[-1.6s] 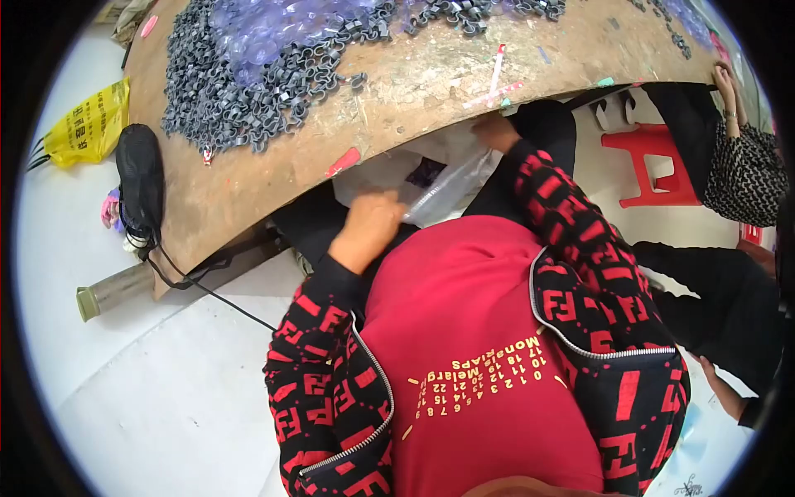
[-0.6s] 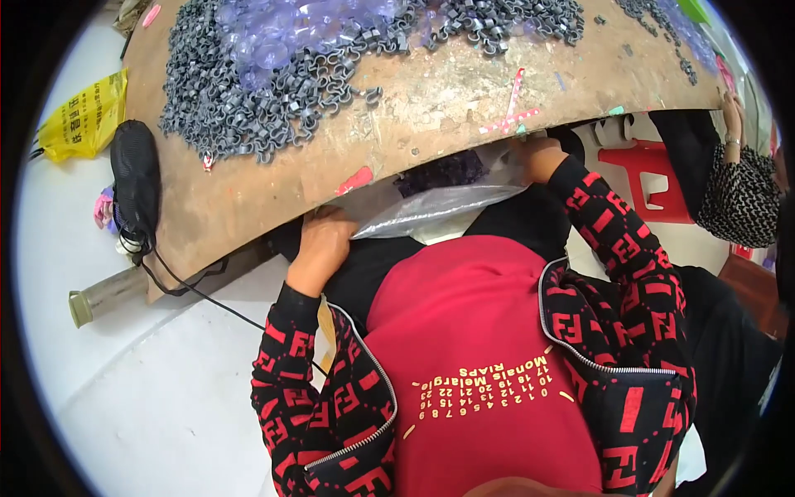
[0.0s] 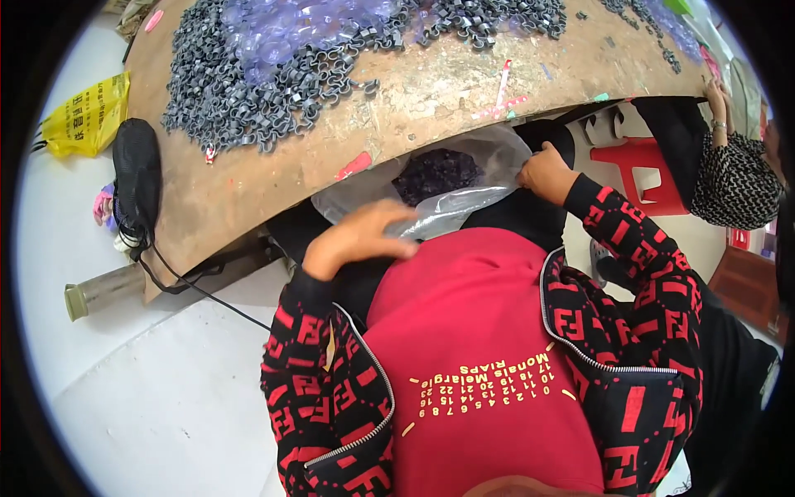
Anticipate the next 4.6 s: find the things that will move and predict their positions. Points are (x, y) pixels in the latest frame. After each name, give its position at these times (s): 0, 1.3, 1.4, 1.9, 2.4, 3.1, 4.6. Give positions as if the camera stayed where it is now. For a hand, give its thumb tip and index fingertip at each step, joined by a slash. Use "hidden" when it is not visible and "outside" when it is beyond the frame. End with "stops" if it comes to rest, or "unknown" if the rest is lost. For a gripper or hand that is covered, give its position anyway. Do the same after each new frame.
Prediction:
clear plastic bag of parts: (432, 189) (429, 182) (427, 182) (427, 183) (442, 182) (428, 162) (428, 162)
left hand: (399, 231)/(411, 221) (437, 232)/(446, 226) (436, 232)/(442, 229) (437, 241)/(432, 234) (382, 150)/(369, 135) (410, 189)/(411, 174) (260, 64)/(259, 59)
right hand: (530, 183)/(535, 185) (477, 214)/(482, 206) (470, 218)/(473, 213) (459, 231)/(464, 224) (464, 121)/(462, 105) (471, 171)/(460, 164) (444, 61)/(436, 49)

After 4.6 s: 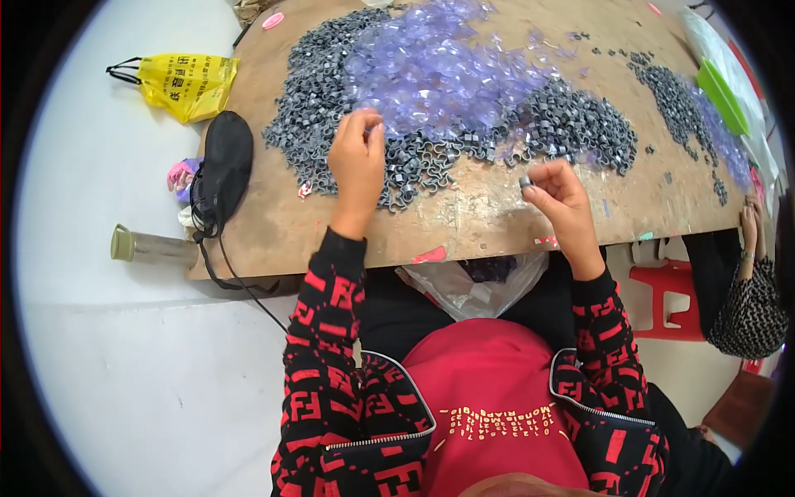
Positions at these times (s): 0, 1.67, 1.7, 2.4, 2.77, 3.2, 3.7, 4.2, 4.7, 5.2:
grey plastic clip: (525, 183) (512, 196) (511, 196) (524, 194) (516, 210) (516, 209) (505, 201) (515, 195) (524, 206) (531, 198)
translucent purple plastic piece: (371, 128) (485, 195) (485, 195) (491, 204) (497, 207) (496, 204) (492, 198) (498, 204) stops
left hand: (382, 129)/(382, 124) (482, 199)/(484, 188) (481, 199)/(484, 188) (496, 205)/(492, 189) (497, 206)/(494, 190) (492, 207)/(494, 197) (485, 201)/(486, 198) (497, 206)/(498, 203) stops
right hand: (532, 189)/(529, 176) (519, 199)/(517, 184) (519, 200)/(517, 185) (531, 200)/(525, 184) (527, 210)/(521, 198) (528, 207)/(519, 197) (514, 210)/(517, 196) (521, 207)/(518, 191) (530, 213)/(523, 195) (536, 207)/(528, 191)

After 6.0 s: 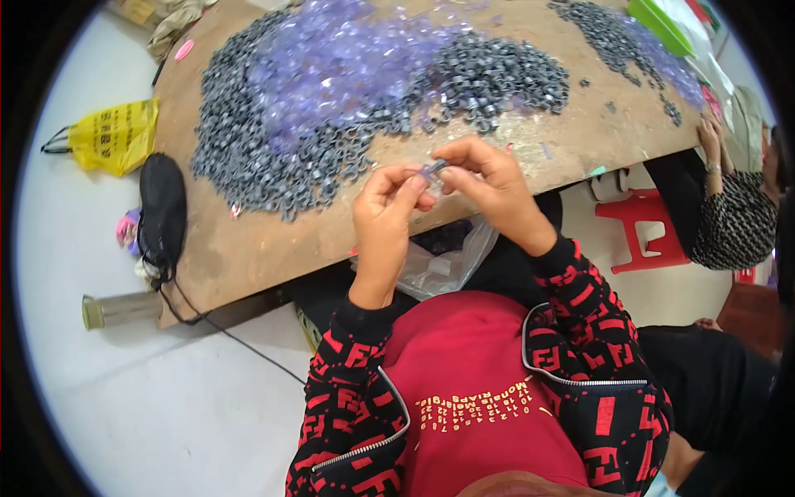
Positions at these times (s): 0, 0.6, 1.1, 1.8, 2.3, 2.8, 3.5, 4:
grey plastic clip: (437, 165) (431, 178) (445, 208) (447, 218) (451, 234) (435, 256) hidden hidden
translucent purple plastic piece: (425, 174) (418, 182) (437, 209) (440, 220) (440, 236) (428, 256) hidden hidden
left hand: (418, 177)/(419, 170) (409, 184)/(411, 175) (424, 203)/(430, 199) (432, 220)/(436, 216) (438, 235)/(444, 230) (415, 254)/(417, 234) (343, 121)/(339, 114) (376, 132)/(382, 127)
right hand: (446, 175)/(437, 157) (441, 181)/(435, 166) (458, 203)/(453, 192) (459, 232)/(470, 211) (462, 238)/(466, 218) (453, 263)/(449, 250) (444, 127)/(441, 119) (423, 128)/(411, 116)

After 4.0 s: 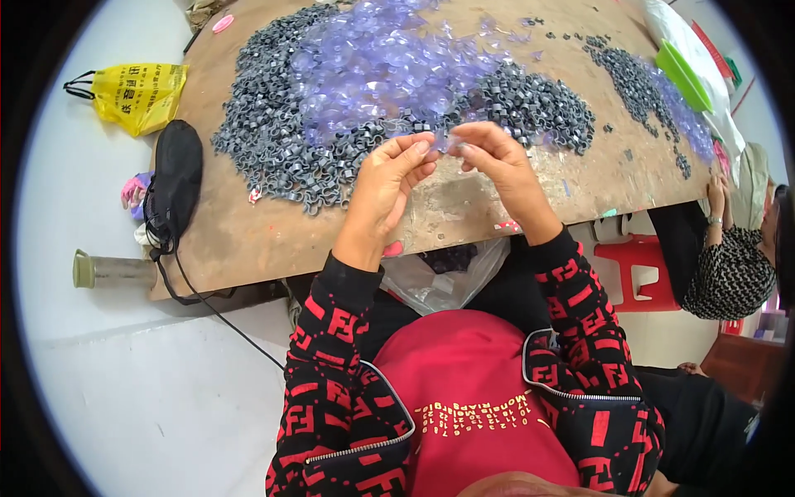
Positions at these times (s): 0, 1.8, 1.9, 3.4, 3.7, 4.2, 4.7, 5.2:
grey plastic clip: (455, 143) (485, 166) (482, 169) (472, 184) (479, 176) (497, 176) (482, 177) (482, 176)
translucent purple plastic piece: (439, 144) (457, 179) (456, 179) (454, 178) (460, 184) (463, 185) (463, 190) (473, 189)
left hand: (423, 143)/(428, 138) (450, 181)/(454, 171) (449, 181)/(455, 172) (447, 180)/(444, 176) (449, 191)/(449, 186) (452, 190)/(452, 188) (455, 191)/(460, 190) (464, 195)/(464, 189)
right hand: (468, 148)/(458, 134) (491, 178)/(486, 162) (491, 178)/(487, 163) (474, 190)/(481, 176) (486, 189)/(493, 175) (500, 182)/(495, 171) (490, 182)/(486, 174) (484, 185)/(487, 179)

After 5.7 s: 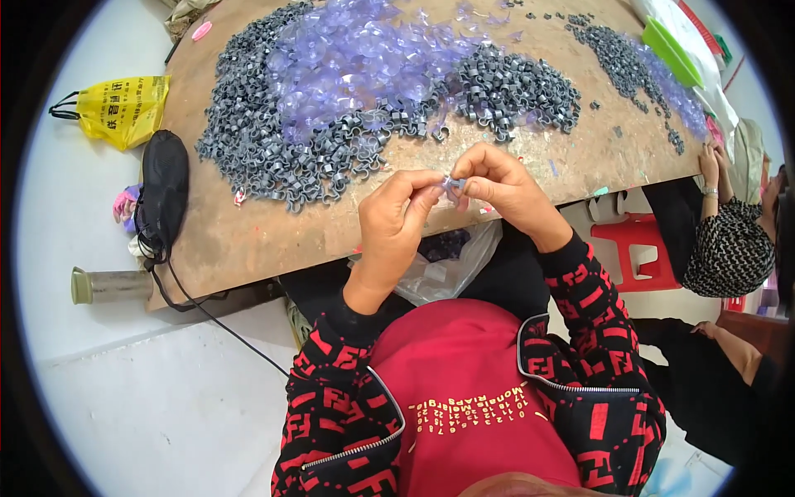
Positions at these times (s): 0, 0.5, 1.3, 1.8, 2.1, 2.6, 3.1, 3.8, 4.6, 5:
grey plastic clip: (456, 184) (453, 206) (454, 222) (452, 230) (459, 229) (449, 216) (440, 204) (447, 255) hidden hidden
translucent purple plastic piece: (448, 191) (443, 208) (441, 219) (438, 228) (449, 232) (445, 273) (424, 218) (440, 259) hidden hidden
left hand: (437, 189)/(437, 179) (437, 199)/(444, 202) (439, 216)/(441, 219) (433, 219)/(436, 221) (443, 221)/(448, 219) (440, 272)/(441, 269) (415, 220)/(419, 208) (435, 260)/(438, 245) (308, 134)/(305, 122) (284, 135)/(283, 124)
right hand: (466, 187)/(461, 177) (467, 218)/(465, 197) (462, 234)/(468, 215) (463, 237)/(466, 217) (464, 225)/(470, 214) (474, 214)/(475, 206) (457, 211)/(446, 198) (472, 152)/(470, 142) (466, 137)/(457, 132) (454, 149)/(450, 134)

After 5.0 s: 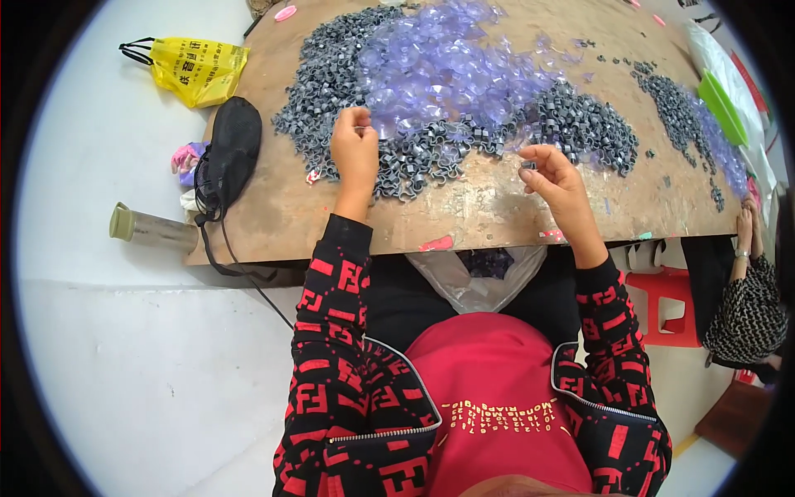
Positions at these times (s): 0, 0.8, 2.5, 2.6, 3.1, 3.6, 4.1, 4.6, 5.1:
grey plastic clip: (528, 165) (521, 183) (546, 178) (546, 176) (530, 182) (498, 190) (509, 189) (543, 189) (537, 184)
translucent purple plastic piece: (364, 129) (450, 156) (522, 184) (522, 184) (510, 192) (478, 202) (487, 198) (508, 187) (513, 187)
left hand: (368, 126)/(370, 116) (433, 154)/(437, 154) (513, 185)/(513, 178) (514, 185)/(513, 178) (502, 190)/(496, 177) (472, 200)/(465, 188) (480, 199)/(478, 187) (499, 188)/(501, 182) (504, 185)/(505, 180)
right hand: (528, 172)/(525, 158) (524, 188)/(524, 173) (547, 184)/(548, 157) (546, 184)/(548, 158) (530, 190)/(527, 167) (500, 198)/(494, 177) (512, 196)/(506, 174) (547, 194)/(543, 172) (540, 197)/(539, 172)

